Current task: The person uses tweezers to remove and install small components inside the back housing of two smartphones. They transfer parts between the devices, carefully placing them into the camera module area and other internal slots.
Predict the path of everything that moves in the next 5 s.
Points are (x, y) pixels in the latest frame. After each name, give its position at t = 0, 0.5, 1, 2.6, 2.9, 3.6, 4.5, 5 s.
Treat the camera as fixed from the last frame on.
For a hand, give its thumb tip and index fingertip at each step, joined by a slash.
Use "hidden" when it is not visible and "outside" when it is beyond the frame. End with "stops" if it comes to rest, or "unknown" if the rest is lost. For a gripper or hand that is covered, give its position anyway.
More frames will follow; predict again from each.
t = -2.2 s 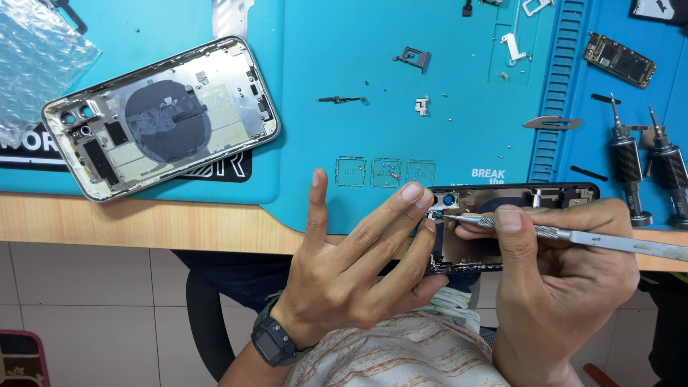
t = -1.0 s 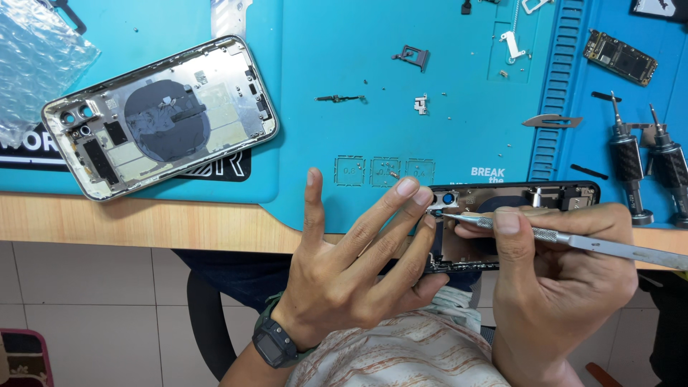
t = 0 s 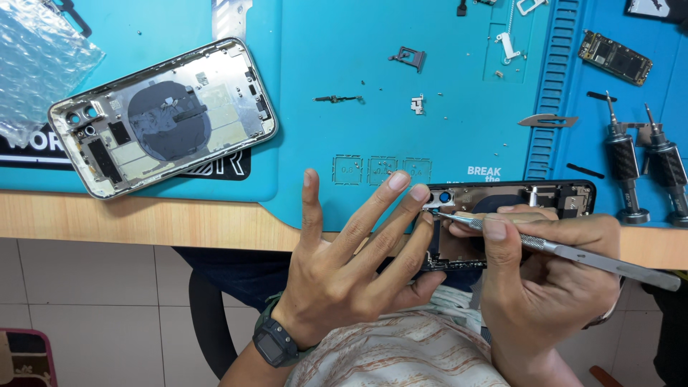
metal tweezers: (557, 249) (603, 281) (536, 247) outside outside outside stops
left hand: (448, 275)/(433, 227) (455, 275)/(431, 230) (458, 280)/(430, 226) (454, 281)/(438, 236) (430, 263)/(414, 231) (351, 164)/(357, 160) (347, 188)/(314, 156) (270, 194)/(233, 215)
right hand: (497, 211)/(490, 229) (557, 242)/(572, 258) (489, 223)/(496, 232) outside outside/(654, 238) outside outside outside/(676, 226)

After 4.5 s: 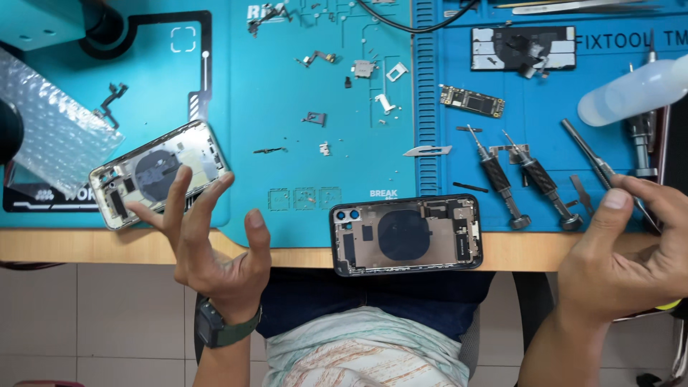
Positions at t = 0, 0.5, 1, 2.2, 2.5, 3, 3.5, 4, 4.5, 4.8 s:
small flex cable with metal connectors: (318, 58) (318, 58) (318, 58) (318, 58) (309, 51) (378, 140) (395, 281) (381, 281) (396, 285) (398, 280)
left hand: (251, 210)/(226, 189) (200, 217)/(158, 225) (262, 70)/(295, 22) (261, 47)/(304, 4) (265, 39)/(301, 4) (337, 146)/(349, 130) (373, 343)/(365, 359) (354, 332)/(341, 336) (372, 311)/(339, 254) (371, 305)/(342, 252)
right hand: (627, 185)/(626, 180) (631, 178)/(621, 238) (618, 183)/(619, 177) (617, 184)/(618, 179) (619, 184)/(620, 178) (557, 227)/(590, 199) (414, 284)/(424, 239) (407, 280)/(418, 262) (417, 278)/(434, 268) (421, 276)/(434, 266)

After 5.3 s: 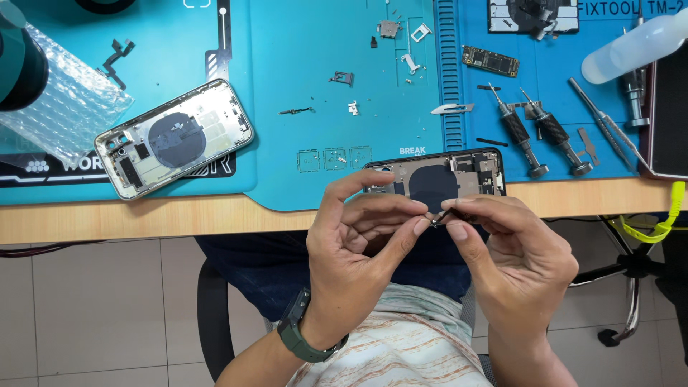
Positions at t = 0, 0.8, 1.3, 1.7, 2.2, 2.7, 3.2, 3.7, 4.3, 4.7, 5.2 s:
small flex cable with metal connectors: (442, 218) (450, 231) (481, 235) (444, 252) (416, 247) (403, 216) (397, 186) (392, 181) (392, 180) (392, 180) (396, 177)
left hand: (424, 222)/(392, 179) (424, 223)/(403, 178) (445, 275)/(414, 227) (419, 268)/(394, 238) (398, 252)/(371, 209) (379, 215)/(355, 180) (361, 204)/(355, 202) (376, 209)/(369, 190) (376, 207)/(370, 186) (377, 205)/(368, 184) (373, 195)/(366, 185)
right hand: (453, 221)/(462, 206) (474, 231)/(458, 229) (473, 239)/(477, 230) (440, 256)/(455, 237) (429, 253)/(412, 249) (408, 216)/(399, 212) (394, 182)/(390, 183) (392, 180)/(387, 179) (391, 181)/(385, 177) (390, 180)/(386, 177) (391, 180)/(389, 173)

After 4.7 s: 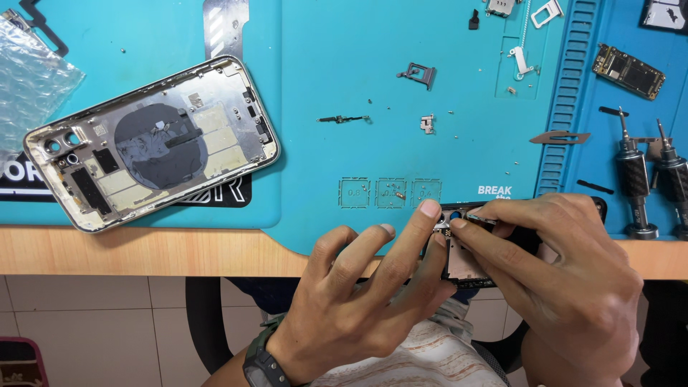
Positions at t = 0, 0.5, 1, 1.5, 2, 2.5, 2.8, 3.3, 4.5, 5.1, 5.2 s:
black phone back housing: (517, 242) (520, 242) (522, 240) (522, 240) (521, 241) (519, 242) (520, 241) (517, 241) (552, 196) (550, 182) (549, 183)
left hand: (457, 285)/(440, 241) (453, 270)/(438, 244) (460, 278)/(442, 242) (455, 275)/(442, 244) (455, 281)/(441, 246) (459, 298)/(434, 253) (459, 298)/(433, 253) (461, 306)/(439, 249) (470, 268)/(465, 241) (449, 228)/(465, 225) (449, 229)/(462, 227)
right hand: (463, 229)/(459, 226) (465, 230)/(467, 226) (456, 234)/(463, 245) (459, 240)/(460, 245) (463, 242)/(458, 243) (460, 243)/(460, 240) (472, 248)/(458, 239) (465, 259)/(460, 234) (496, 222)/(475, 192) (494, 211)/(484, 186) (496, 211)/(482, 185)

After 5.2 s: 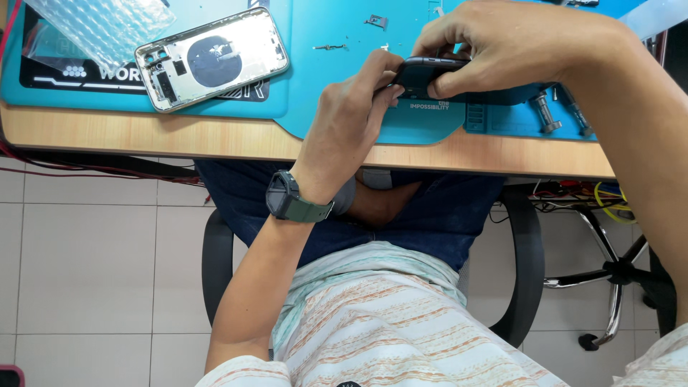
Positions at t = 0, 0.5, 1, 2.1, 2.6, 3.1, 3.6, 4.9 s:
black phone back housing: (473, 82) (477, 81) (477, 83) (481, 82) (454, 121) (449, 120) (446, 118) (450, 104)
small flex cable with metal connectors: hidden hidden hidden hidden hidden (418, 121) (420, 131) (427, 110)
left hand: (400, 90)/(403, 74) (400, 93)/(404, 75) (401, 93)/(405, 78) (399, 87)/(403, 79) (355, 117)/(394, 106) (401, 151)/(385, 122) (393, 137)/(380, 122) (409, 133)/(406, 106)
right hand: (434, 90)/(427, 83) (431, 91)/(419, 88) (435, 90)/(416, 90) (438, 87)/(426, 84) (415, 167)/(409, 116) (404, 168)/(407, 126) (409, 176)/(406, 131) (438, 134)/(442, 120)

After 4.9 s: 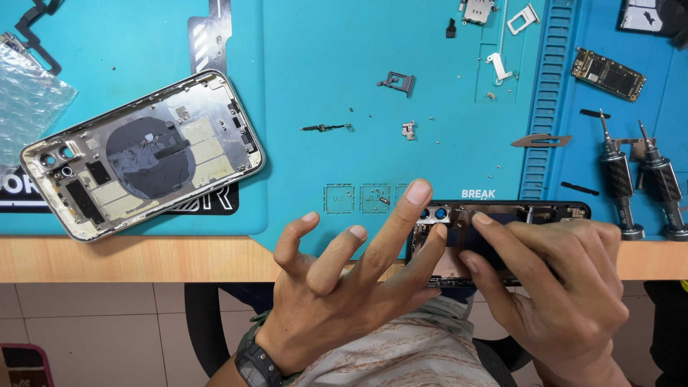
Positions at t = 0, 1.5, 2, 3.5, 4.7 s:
black phone back housing: (500, 243) (494, 246) (491, 245) (473, 254) (478, 253)
small flex cable with metal connectors: (460, 220) (456, 217) (454, 215) (450, 217) (447, 214)
left hand: (436, 275)/(432, 229) (426, 261)/(437, 221) (421, 263)/(438, 221) (404, 266)/(425, 225) (410, 266)/(426, 225)
right hand: (471, 242)/(478, 221) (468, 201)/(477, 222) (457, 214)/(470, 220) (462, 211)/(472, 213) (456, 211)/(464, 214)

